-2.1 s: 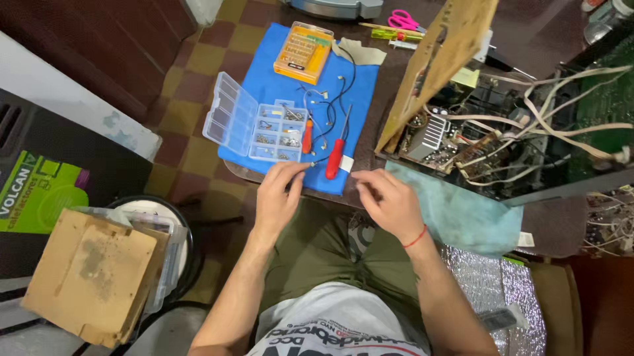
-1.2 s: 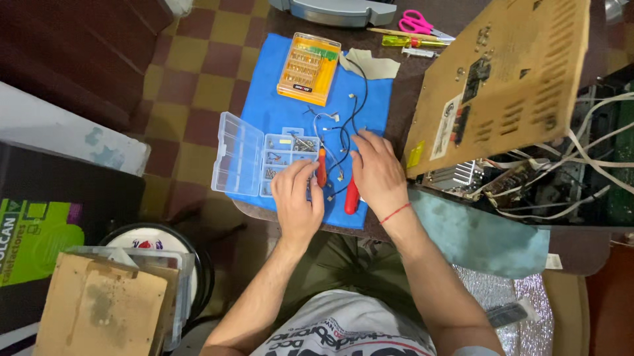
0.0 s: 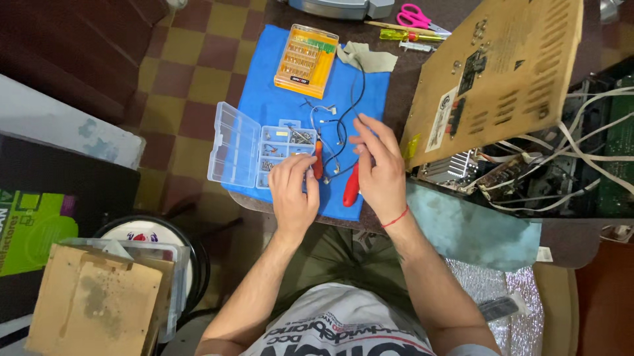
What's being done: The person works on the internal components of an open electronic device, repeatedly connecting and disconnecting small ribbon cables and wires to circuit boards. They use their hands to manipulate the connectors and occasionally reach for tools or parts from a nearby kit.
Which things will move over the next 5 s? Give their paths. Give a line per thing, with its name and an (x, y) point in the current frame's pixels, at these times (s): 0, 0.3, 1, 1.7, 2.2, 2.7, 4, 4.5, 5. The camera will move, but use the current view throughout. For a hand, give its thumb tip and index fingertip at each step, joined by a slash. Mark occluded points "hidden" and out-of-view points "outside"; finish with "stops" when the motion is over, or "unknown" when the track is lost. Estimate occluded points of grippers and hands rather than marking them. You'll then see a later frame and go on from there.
short black cable with white connectors: (340, 149) (350, 143) (417, 184) (458, 189) (478, 168) (491, 164) (470, 196) (460, 197) (460, 207)
left hand: (309, 171)/(316, 159) (309, 170)/(317, 162) (433, 199)/(436, 177) (549, 186)/(551, 173) (564, 179)/(577, 160) (549, 178)/(567, 171) (471, 219)/(480, 209) (484, 203)/(488, 187) (490, 208)/(491, 199)
right hand: (367, 144)/(356, 120) (376, 166)/(366, 152) (456, 201)/(449, 201) (495, 210)/(508, 199) (514, 194)/(527, 178) (571, 189)/(592, 165) (610, 162)/(615, 151) (550, 190)/(552, 180) (534, 196)/(539, 188)

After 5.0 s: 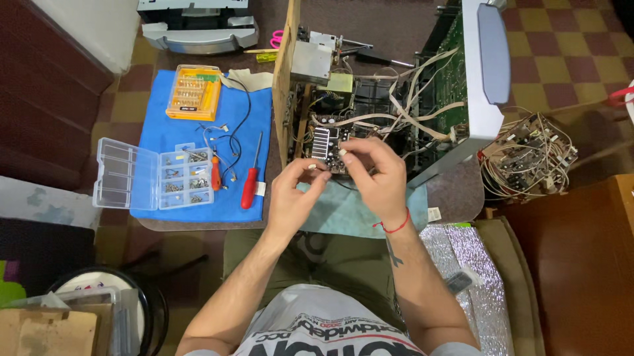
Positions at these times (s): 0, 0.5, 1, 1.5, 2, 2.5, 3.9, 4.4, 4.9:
short black cable with white connectors: (345, 186) (347, 178) (353, 177) (350, 185) (347, 183) (325, 206) (348, 164) (350, 156) (331, 171)
left hand: (329, 174)/(325, 166) (317, 172)/(316, 168) (317, 175)/(314, 170) (323, 175)/(310, 162) (323, 177)/(322, 173) (309, 173)/(300, 167) (330, 188)/(333, 181) (321, 190)/(333, 186) (306, 170)/(309, 164)
right hand: (345, 153)/(342, 145) (371, 142)/(370, 133) (384, 135)/(390, 125) (368, 138)/(367, 130) (358, 130)/(356, 124) (339, 150)/(334, 144) (366, 131)/(366, 113) (377, 123)/(367, 113) (342, 149)/(337, 145)

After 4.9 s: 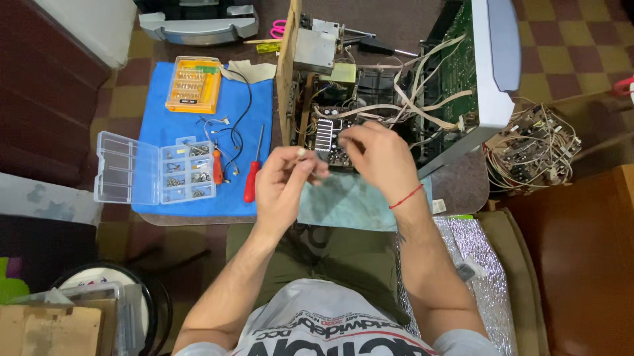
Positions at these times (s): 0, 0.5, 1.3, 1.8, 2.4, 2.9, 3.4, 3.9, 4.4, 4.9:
short black cable with white connectors: (335, 163) (340, 162) (348, 66) (344, 59) (353, 55) (353, 78) (350, 63) (341, 62) stops
left hand: (311, 162)/(313, 156) (335, 144)/(339, 149) (340, 97)/(329, 75) (340, 78)/(337, 65) (350, 83)/(341, 66) (354, 100)/(355, 84) (352, 78)/(342, 60) (340, 74)/(336, 58) (337, 79)/(339, 68) (338, 74)/(339, 65)
right hand: (346, 141)/(341, 137) (334, 137)/(343, 126) (357, 34)/(352, 31) (354, 32)/(351, 29) (367, 33)/(364, 32) (361, 57)/(363, 53) (359, 35)/(357, 35) (349, 36)/(347, 35) (344, 37)/(344, 40) (343, 39)/(345, 44)

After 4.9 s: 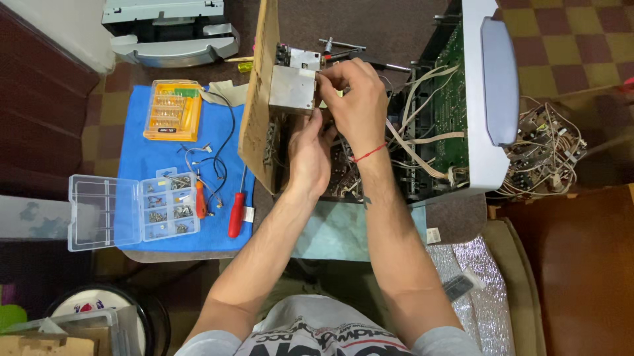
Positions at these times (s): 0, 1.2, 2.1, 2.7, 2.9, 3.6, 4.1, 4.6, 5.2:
short black cable with white connectors: (319, 101) (317, 102) (332, 143) (333, 160) (335, 162) (331, 122) (325, 88) stops
left hand: (319, 110)/(320, 96) (318, 109)/(323, 94) (323, 141)/(325, 128) (322, 151)/(329, 146) (321, 152)/(330, 146) (328, 145)/(328, 122) (332, 116)/(321, 84) (331, 110)/(323, 90) (332, 109)/(327, 89)
right hand: (321, 76)/(323, 81) (320, 78)/(321, 72) (339, 128)/(335, 123) (336, 146)/(328, 150) (337, 150)/(334, 149) (336, 94)/(333, 94) (338, 67)/(335, 70) (333, 66)/(335, 68) (335, 75)/(334, 74)

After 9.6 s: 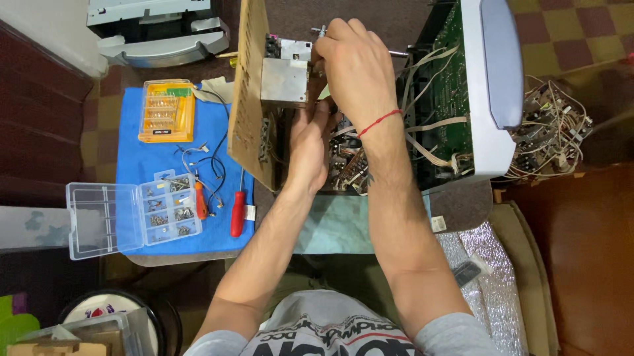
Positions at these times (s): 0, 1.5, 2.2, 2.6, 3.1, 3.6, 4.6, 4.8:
short black cable with white connectors: (317, 79) (317, 80) (330, 140) (326, 159) (326, 180) (314, 182) (323, 155) (328, 150)
left hand: (324, 103)/(321, 81) (323, 99)/(321, 78) (313, 136)/(316, 114) (309, 150)/(316, 145) (318, 173)/(312, 165) (301, 176)/(304, 184) (311, 142)/(324, 144) (313, 136)/(325, 141)
right hand: (329, 59)/(327, 62) (324, 57)/(324, 54) (336, 127)/(334, 121) (340, 148)/(335, 137) (331, 168)/(333, 152) (318, 177)/(317, 169) (325, 147)/(322, 145) (327, 143)/(318, 136)

